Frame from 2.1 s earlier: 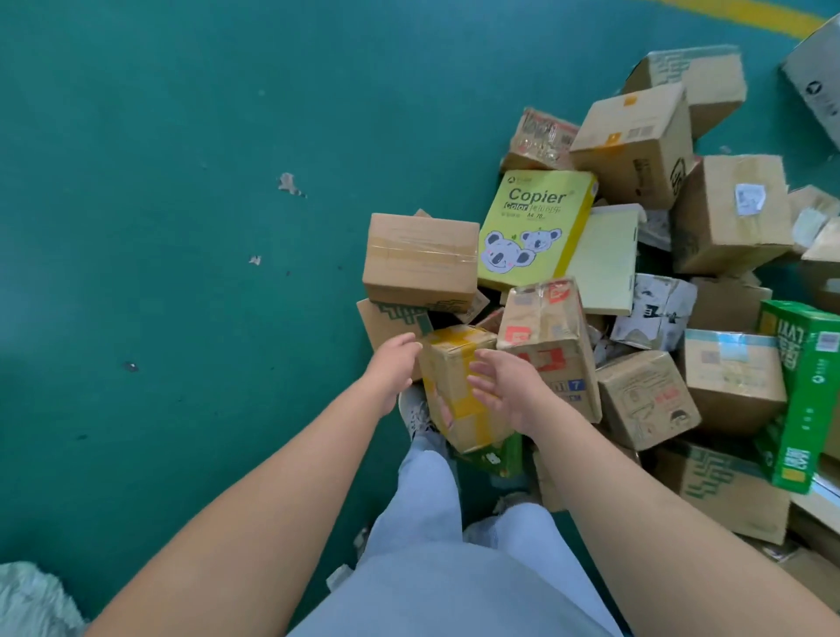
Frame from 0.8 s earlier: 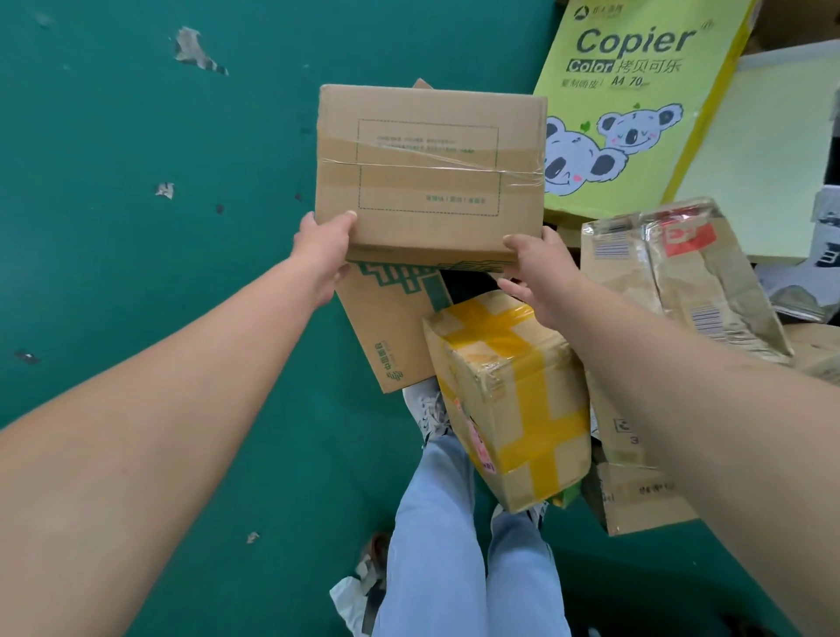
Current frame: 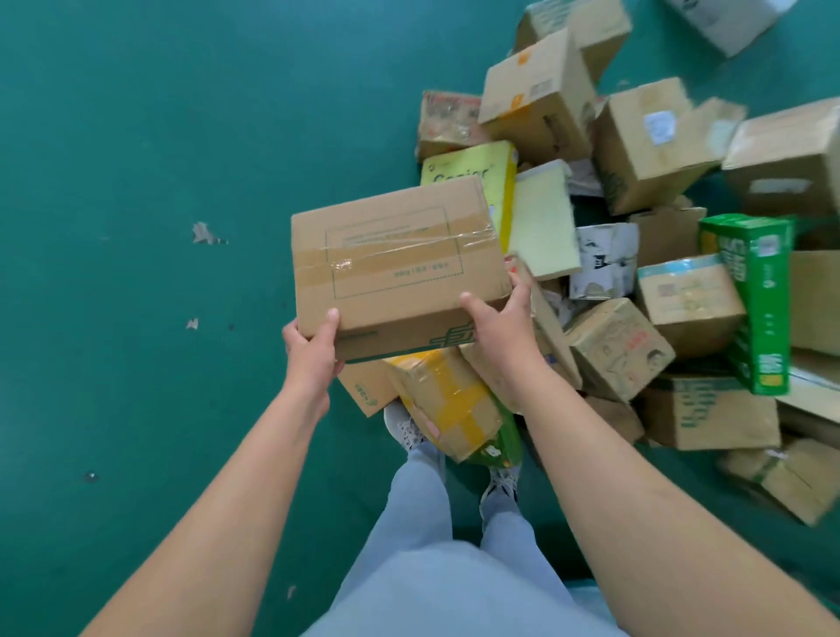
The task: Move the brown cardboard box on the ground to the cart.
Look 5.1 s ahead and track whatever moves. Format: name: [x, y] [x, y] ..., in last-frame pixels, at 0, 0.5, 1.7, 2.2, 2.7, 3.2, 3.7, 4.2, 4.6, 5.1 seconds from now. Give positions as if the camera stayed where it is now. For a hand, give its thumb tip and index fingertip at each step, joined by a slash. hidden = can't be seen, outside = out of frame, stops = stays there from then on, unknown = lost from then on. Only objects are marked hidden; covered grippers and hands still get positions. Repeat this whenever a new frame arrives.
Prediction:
brown cardboard box with green print and clear tape: [400, 269] [718, 377] outside outside outside outside outside outside outside outside
left hand: [333, 313]/[309, 318] [643, 401]/[555, 348] outside outside outside outside outside outside outside outside
right hand: [462, 290]/[509, 270] [839, 499]/outside outside outside outside outside outside outside outside outside

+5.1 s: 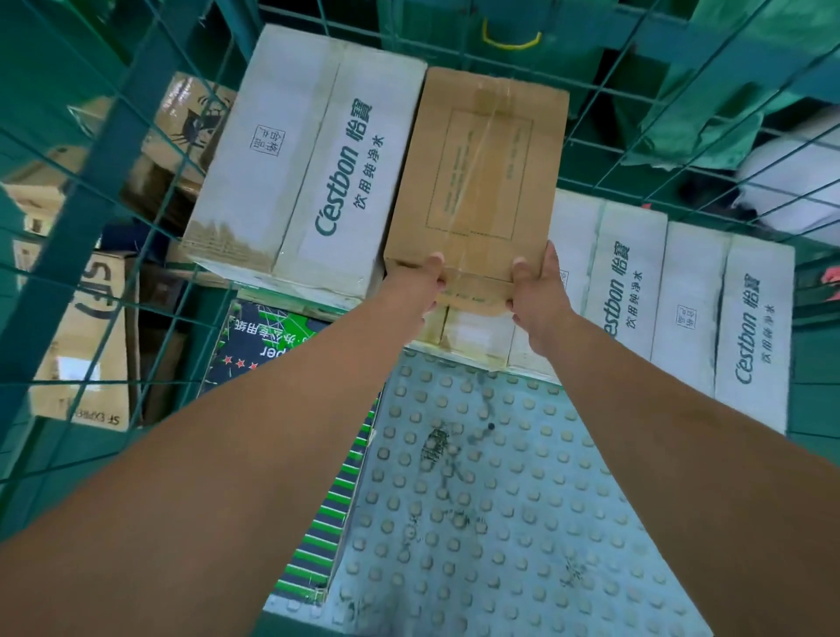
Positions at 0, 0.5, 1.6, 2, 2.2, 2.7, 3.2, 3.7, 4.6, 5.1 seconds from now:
brown cardboard box with green print and clear tape: [478, 188] [464, 201] stops
left hand: [441, 252]/[436, 272] [386, 410]/[404, 439] unknown
right hand: [522, 257]/[542, 242] [458, 426]/[449, 439] unknown

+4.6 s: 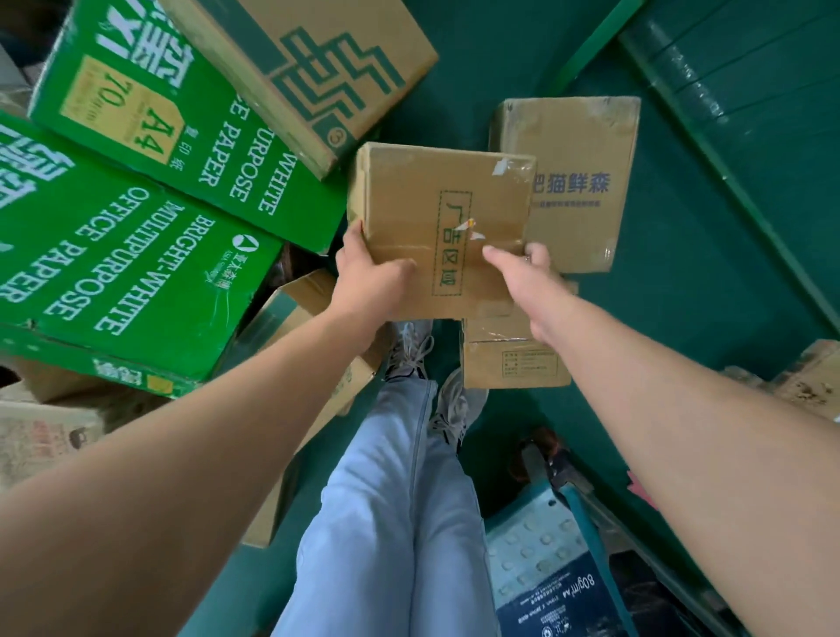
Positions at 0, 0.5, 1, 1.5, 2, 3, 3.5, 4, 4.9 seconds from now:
brown taped cardboard box with dashed Chinese stamp: [442, 231] [443, 268] [472, 560] outside outside outside outside outside outside
left hand: [410, 263]/[366, 221] [292, 407]/[233, 334] unknown
right hand: [488, 245]/[516, 247] [589, 424]/[649, 387] unknown

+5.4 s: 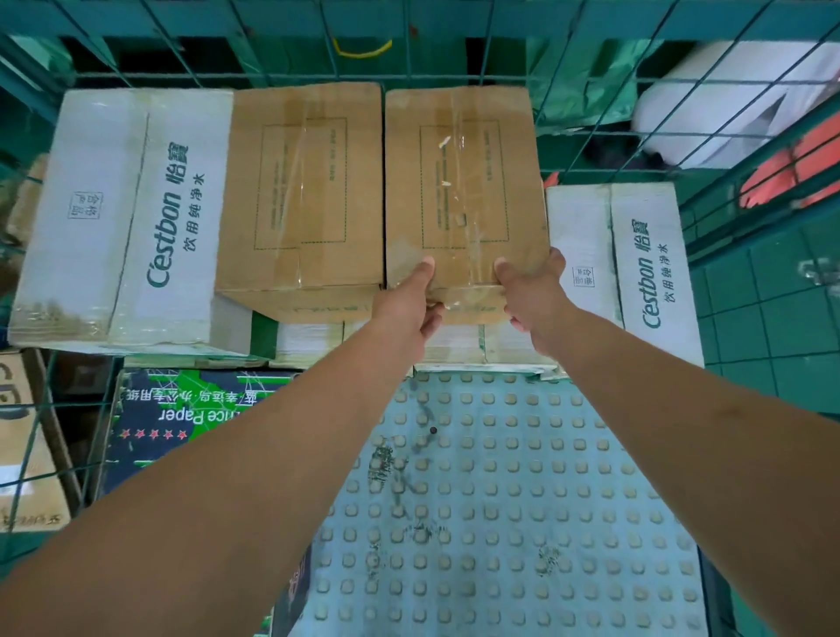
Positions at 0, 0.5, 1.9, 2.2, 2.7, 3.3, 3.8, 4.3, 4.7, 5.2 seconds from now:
brown taped cardboard box with dashed Chinese stamp: [463, 200] [461, 222] stops
left hand: [434, 258]/[434, 283] [378, 308]/[384, 329] unknown
right hand: [501, 260]/[542, 258] [498, 325]/[537, 315] unknown

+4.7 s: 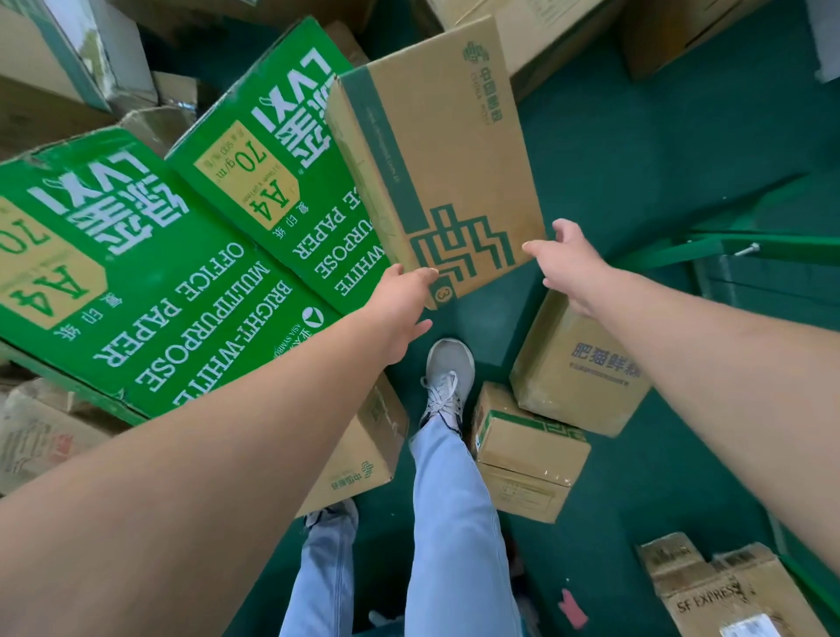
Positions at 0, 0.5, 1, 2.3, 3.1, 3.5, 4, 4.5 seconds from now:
brown China Post box with QR code and torn white label: [437, 164] [421, 161] [463, 417] outside outside outside outside outside
left hand: [430, 272]/[401, 266] [382, 276]/[353, 276] [322, 420]/[290, 391] unknown
right hand: [529, 242]/[555, 221] [488, 255]/[516, 249] [576, 472]/[623, 365] unknown

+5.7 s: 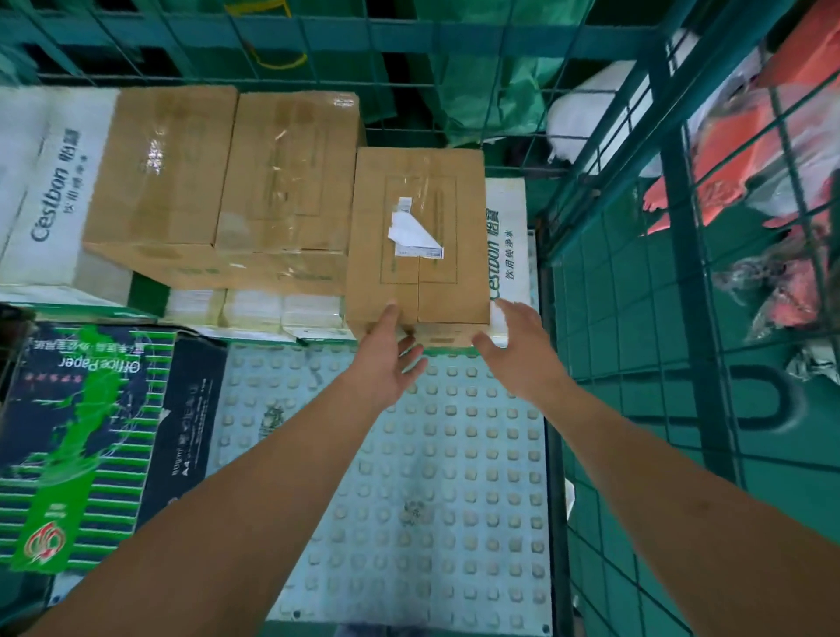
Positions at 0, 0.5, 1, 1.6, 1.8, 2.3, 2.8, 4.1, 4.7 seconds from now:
brown China Post box with QR code and torn white label: [419, 242] [417, 194] [422, 199] [422, 199] [422, 199] [422, 199] hidden hidden hidden
left hand: [398, 304]/[405, 319] [393, 266]/[404, 271] [390, 274]/[389, 276] [228, 568]/[233, 505] outside unknown
right hand: [476, 332]/[497, 294] [469, 276]/[493, 241] [454, 307]/[475, 278] [299, 609]/[352, 507] outside unknown

